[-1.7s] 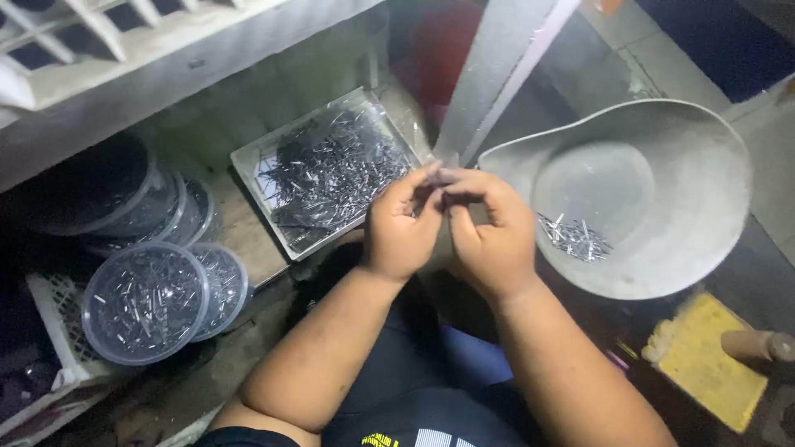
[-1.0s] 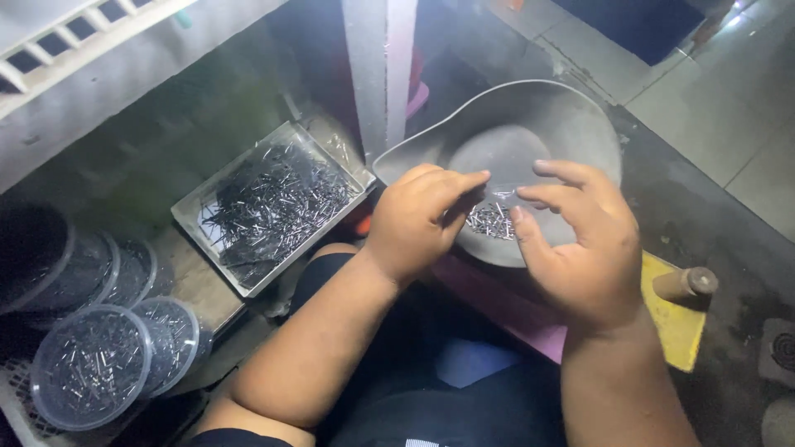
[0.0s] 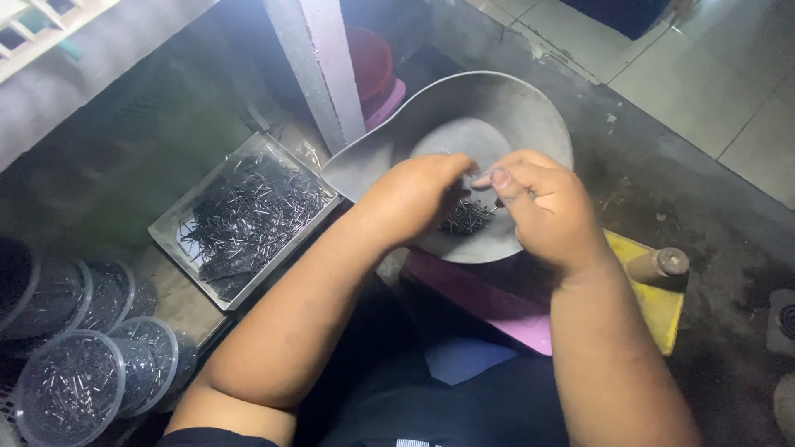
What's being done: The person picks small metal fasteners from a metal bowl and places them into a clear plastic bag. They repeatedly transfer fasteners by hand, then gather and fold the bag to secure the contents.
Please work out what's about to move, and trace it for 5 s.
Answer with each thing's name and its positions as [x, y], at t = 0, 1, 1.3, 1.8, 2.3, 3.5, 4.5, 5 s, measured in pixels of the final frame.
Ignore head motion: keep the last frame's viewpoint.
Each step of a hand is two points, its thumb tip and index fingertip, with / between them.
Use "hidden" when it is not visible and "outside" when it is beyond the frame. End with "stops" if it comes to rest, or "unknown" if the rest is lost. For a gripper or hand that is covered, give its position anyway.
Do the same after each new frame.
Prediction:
small clear plastic bag: [473, 180] [463, 179] [454, 172] [448, 161] [447, 173] [461, 180] [444, 131] [454, 147]
left hand: [460, 195]/[472, 173] [460, 199]/[451, 179] [454, 188]/[444, 171] [449, 186]/[432, 181] [451, 193]/[439, 182] [453, 205]/[454, 184] [455, 155]/[439, 153] [460, 169]/[443, 164]
right hand: [491, 167]/[481, 188] [495, 185]/[481, 182] [488, 195]/[480, 187] [481, 224]/[473, 194] [477, 227]/[475, 213] [493, 172]/[494, 159] [473, 205]/[471, 192] [456, 239]/[468, 219]

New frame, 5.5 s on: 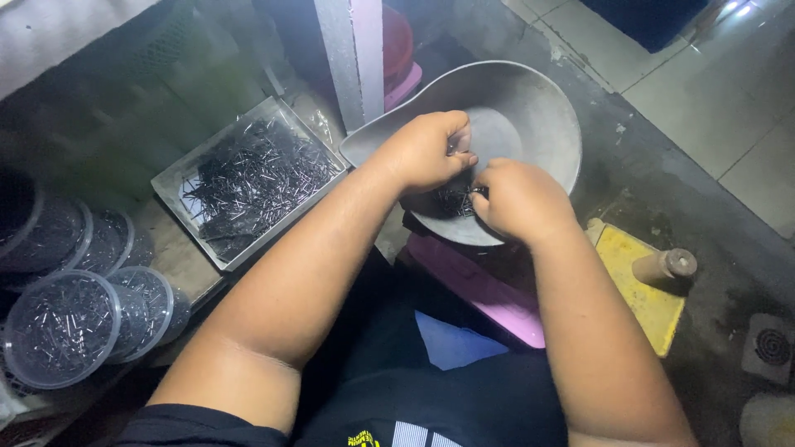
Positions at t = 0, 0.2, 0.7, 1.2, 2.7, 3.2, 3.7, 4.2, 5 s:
small clear plastic bag: [471, 135] [472, 133] [469, 142] [474, 155] [467, 144] [472, 132] [475, 137] [477, 129] [473, 157]
pinch of small metal nails: hidden [479, 180] [482, 174] [508, 150] hidden hidden hidden hidden hidden
pinch of small metal nails: hidden hidden hidden hidden hidden hidden hidden [480, 161] [520, 133]
right hand: [474, 196]/[480, 190] [479, 184]/[477, 174] [484, 180]/[477, 172] [509, 145]/[509, 146] [503, 172]/[491, 162] [469, 213]/[475, 198] [466, 212]/[479, 204] [480, 165]/[484, 163] [519, 126]/[519, 135]

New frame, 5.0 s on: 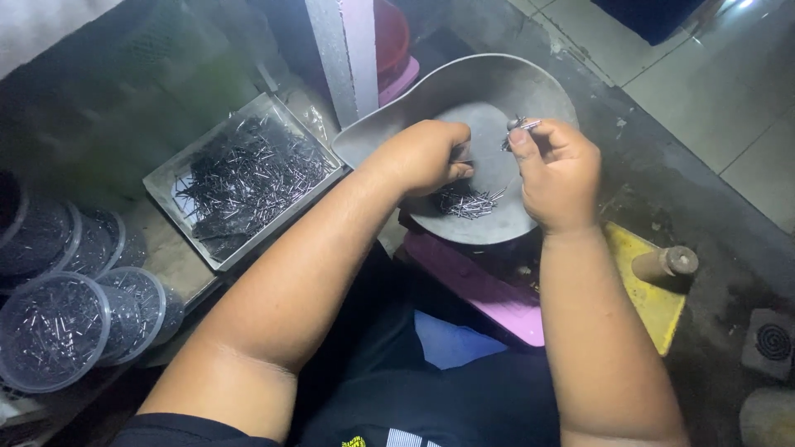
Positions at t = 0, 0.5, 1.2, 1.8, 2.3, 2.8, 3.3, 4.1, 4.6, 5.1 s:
small clear plastic bag: [470, 155] [471, 152] [470, 150] [465, 136] [464, 134] [466, 136] [469, 151] [468, 148] [464, 132] [465, 134]
pinch of small metal nails: hidden hidden hidden hidden hidden [458, 178] [514, 130] [507, 130] hidden hidden
left hand: [465, 171]/[461, 157] [465, 173]/[460, 156] [469, 170]/[459, 157] [465, 157]/[457, 149] [461, 157]/[462, 146] [459, 156]/[465, 147] [458, 165]/[466, 151] [457, 163]/[468, 147] [460, 151]/[463, 139] [458, 157]/[460, 147]
right hand: [516, 123]/[516, 132] [522, 124]/[522, 126] [498, 138]/[506, 125] [472, 186]/[476, 179] [461, 216]/[471, 206] [466, 185]/[463, 179] [523, 129]/[518, 127] [520, 127]/[516, 122] [500, 162]/[484, 144] [460, 215]/[470, 210]

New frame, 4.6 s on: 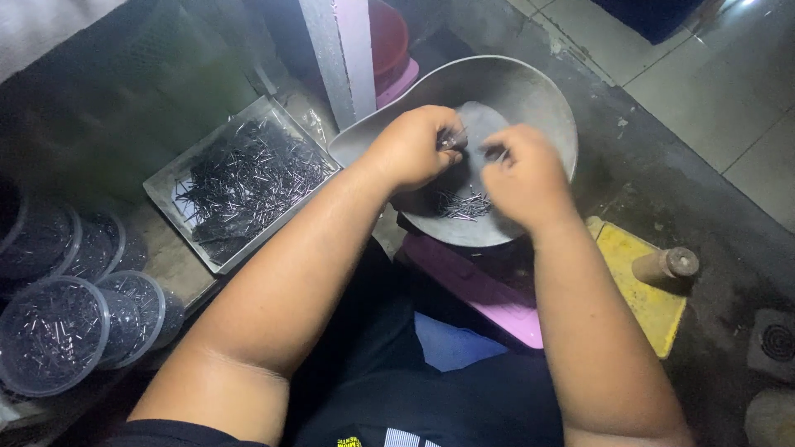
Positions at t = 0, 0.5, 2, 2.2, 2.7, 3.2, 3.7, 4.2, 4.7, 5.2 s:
small clear plastic bag: [461, 133] [462, 135] [476, 156] [478, 151] [478, 150] [479, 147] [477, 146] [468, 133] [469, 118] [468, 116]
pinch of small metal nails: hidden [458, 203] [520, 117] [518, 117] [513, 118] [515, 119] [510, 130] hidden hidden hidden
left hand: [458, 152]/[460, 140] [456, 158]/[458, 148] [468, 173]/[465, 156] [472, 167]/[470, 151] [478, 167]/[474, 149] [476, 165]/[469, 152] [475, 163]/[470, 148] [466, 154]/[465, 134] [453, 139]/[457, 123] [455, 141]/[459, 125]
right hand: [497, 163]/[482, 145] [459, 216]/[468, 211] [525, 112]/[514, 124] [524, 112]/[514, 122] [522, 113]/[517, 119] [519, 117]/[519, 121] [521, 127]/[514, 115] [509, 165]/[503, 151] [465, 213]/[479, 204] [481, 201]/[486, 204]

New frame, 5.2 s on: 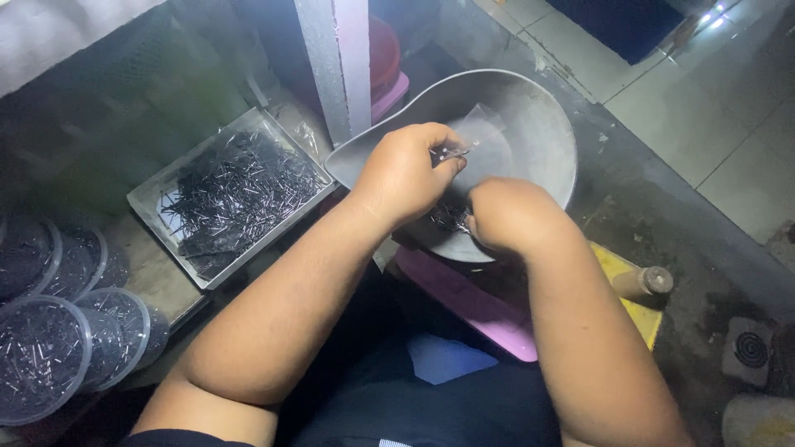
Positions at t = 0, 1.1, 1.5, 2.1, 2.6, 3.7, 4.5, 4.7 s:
small clear plastic bag: [467, 138] [472, 165] [470, 164] [475, 167] [480, 168] [480, 167] [456, 135] [435, 133]
pinch of small metal nails: [466, 220] [513, 140] [505, 137] [500, 137] [517, 126] hidden hidden hidden
left hand: [455, 161]/[458, 146] [462, 175]/[462, 167] [465, 174]/[462, 170] [479, 179]/[464, 176] [490, 182]/[464, 181] [493, 183]/[469, 180] [457, 168]/[465, 153] [446, 178]/[457, 134]
right hand: [478, 219]/[482, 221] [515, 135]/[521, 138] [512, 133]/[515, 135] [504, 147]/[500, 139] [521, 129]/[518, 128] [512, 139]/[512, 123] [464, 223]/[476, 218] [468, 222]/[480, 217]

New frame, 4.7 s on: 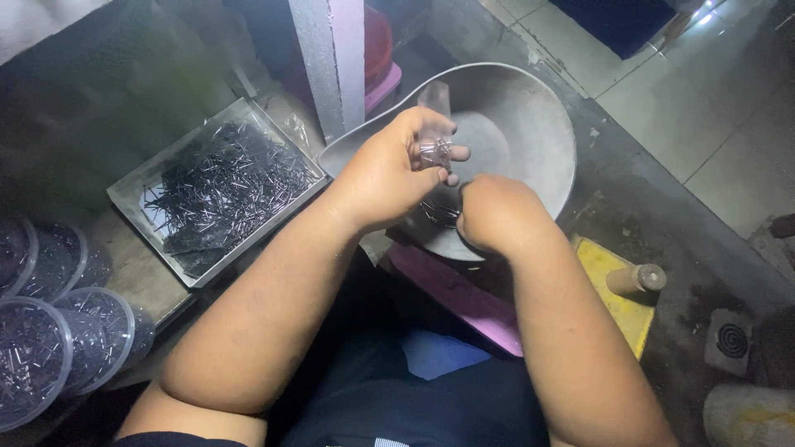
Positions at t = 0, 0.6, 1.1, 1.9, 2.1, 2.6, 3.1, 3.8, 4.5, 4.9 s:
small clear plastic bag: [434, 129] [456, 138] [465, 155] [467, 153] [464, 142] [462, 135] [453, 134] [456, 150] [464, 158] [460, 155]
small metal nail: hidden [530, 120] [516, 129] hidden hidden hidden hidden hidden hidden hidden
left hand: [445, 175]/[455, 130] [445, 166]/[449, 144] [446, 181]/[465, 155] [451, 179]/[467, 152] [450, 174]/[466, 146] [447, 165]/[448, 147] [439, 159]/[443, 131] [443, 171]/[453, 140] stops
right hand: [465, 220]/[477, 214] [549, 120]/[539, 116] [543, 137]/[534, 123] [558, 124]/[542, 90] [518, 161]/[502, 133] [462, 222]/[475, 213] [466, 214]/[474, 216] [520, 154]/[520, 146] [536, 156]/[533, 135] [535, 152]/[532, 131]

